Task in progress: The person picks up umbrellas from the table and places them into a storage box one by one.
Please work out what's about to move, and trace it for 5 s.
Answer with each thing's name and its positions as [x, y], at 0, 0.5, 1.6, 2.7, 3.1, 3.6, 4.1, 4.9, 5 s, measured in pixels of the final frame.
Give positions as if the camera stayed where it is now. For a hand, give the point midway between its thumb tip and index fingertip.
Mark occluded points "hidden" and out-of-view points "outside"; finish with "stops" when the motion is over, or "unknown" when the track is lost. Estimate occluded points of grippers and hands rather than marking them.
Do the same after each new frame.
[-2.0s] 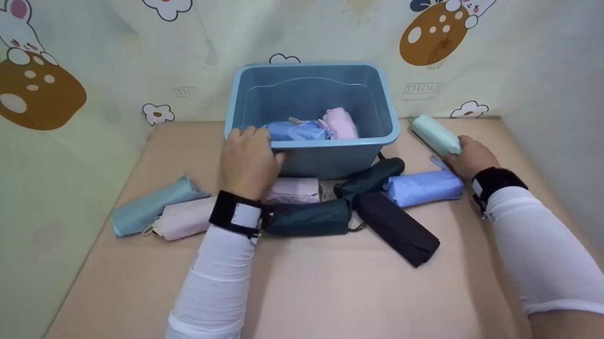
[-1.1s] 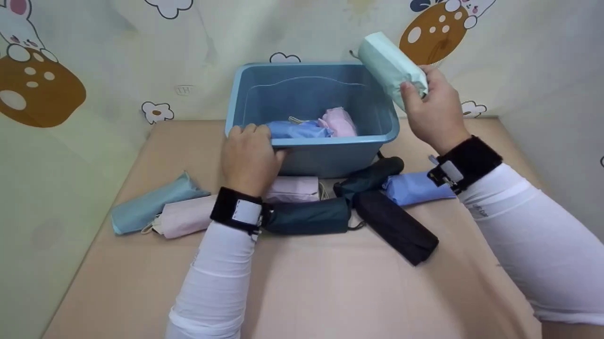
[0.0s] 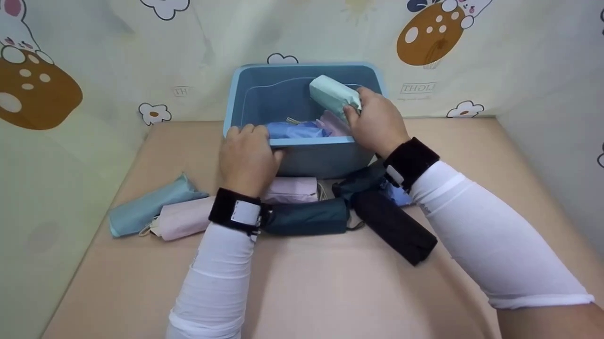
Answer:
mint green folded umbrella: [337, 98] [330, 118] [312, 124] stops
blue folded umbrella: [399, 194] [399, 194] [399, 194] [418, 186] [445, 131] [362, 80] [333, 91] [325, 110] [326, 110]
right hand: [346, 103] [341, 118] [385, 105] [428, 185] [439, 143] [369, 91] [347, 101] [334, 108] [334, 107]

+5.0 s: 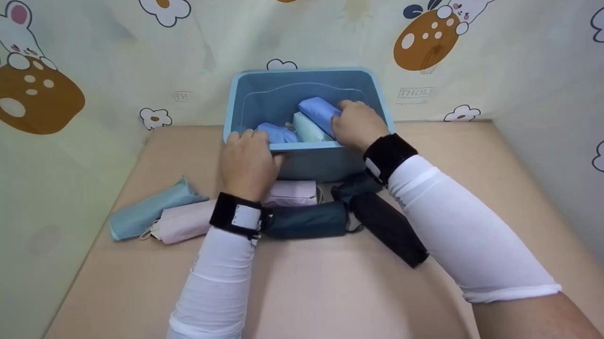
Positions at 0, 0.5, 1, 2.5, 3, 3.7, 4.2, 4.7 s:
black folded umbrella: [390, 229] [390, 229] [386, 223] [287, 125] [282, 123] [267, 125] stops
right hand: [333, 112] [371, 147] [392, 230] [302, 123] [297, 126] [370, 87] [384, 162] [370, 185]

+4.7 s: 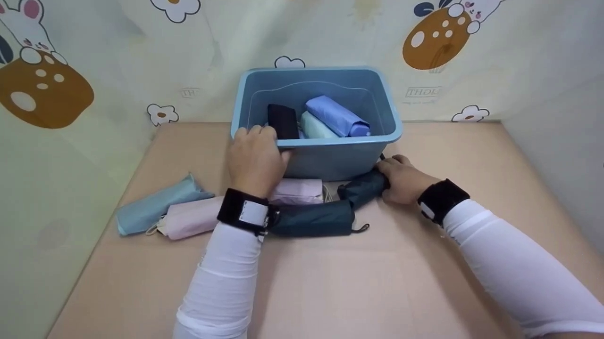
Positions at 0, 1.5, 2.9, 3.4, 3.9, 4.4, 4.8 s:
dark green folded umbrella: [366, 186] [385, 191] [309, 114] [296, 118] stops
left hand: [279, 148] [279, 147] [278, 148] [278, 148] [279, 146] [286, 146] [333, 207]
right hand: [377, 184] [396, 194] [324, 111] [318, 135] [363, 136] [367, 147] [367, 145]

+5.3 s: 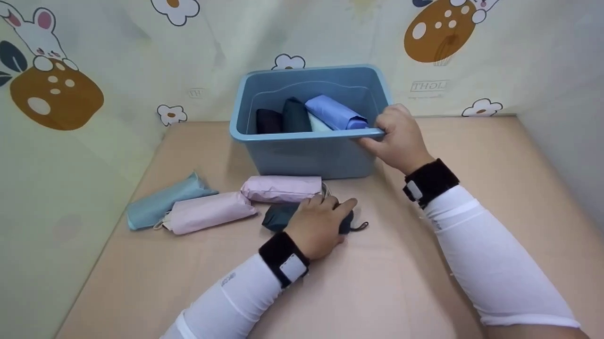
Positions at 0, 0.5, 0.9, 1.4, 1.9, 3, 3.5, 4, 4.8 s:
dark green folded umbrella: [308, 217] [307, 219] [315, 192] [299, 150] [292, 109] [285, 107] stops
left hand: [348, 221] [338, 222] [319, 190] [288, 137] [271, 95] [263, 111] [281, 122] [290, 133] [306, 189]

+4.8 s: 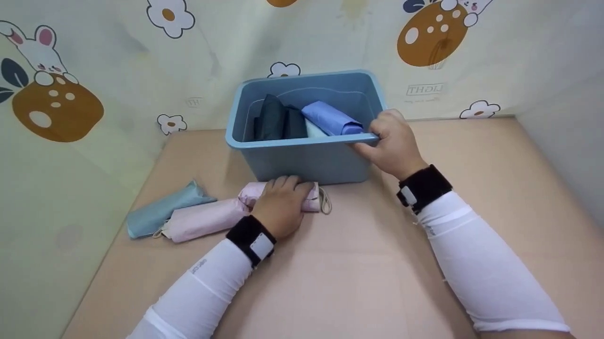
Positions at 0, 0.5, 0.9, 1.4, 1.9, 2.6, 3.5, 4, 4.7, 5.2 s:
pale pink folded umbrella: [280, 196] [280, 195] [282, 186] [279, 112] [291, 109] [297, 113] stops
left hand: [304, 195] [301, 197] [309, 193] [298, 124] [297, 118] [292, 116] [289, 135] [289, 127] [229, 154] [239, 210]

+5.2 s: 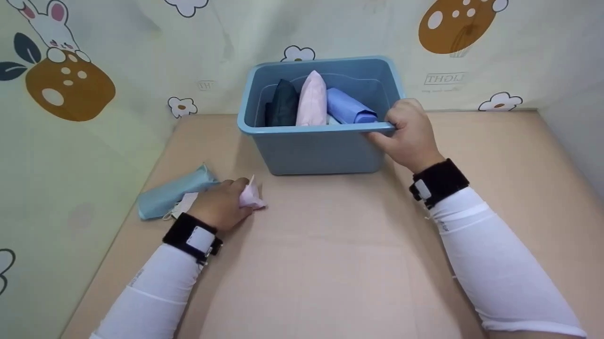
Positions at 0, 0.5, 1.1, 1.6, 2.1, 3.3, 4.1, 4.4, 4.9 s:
pale pink folded umbrella: [219, 202] [220, 200] [227, 189] [247, 153] [291, 94] [317, 88] [330, 96] stops
left hand: [248, 196] [244, 196] [248, 190] [261, 156] [300, 106] [323, 118] [334, 111] [342, 111] [312, 121]

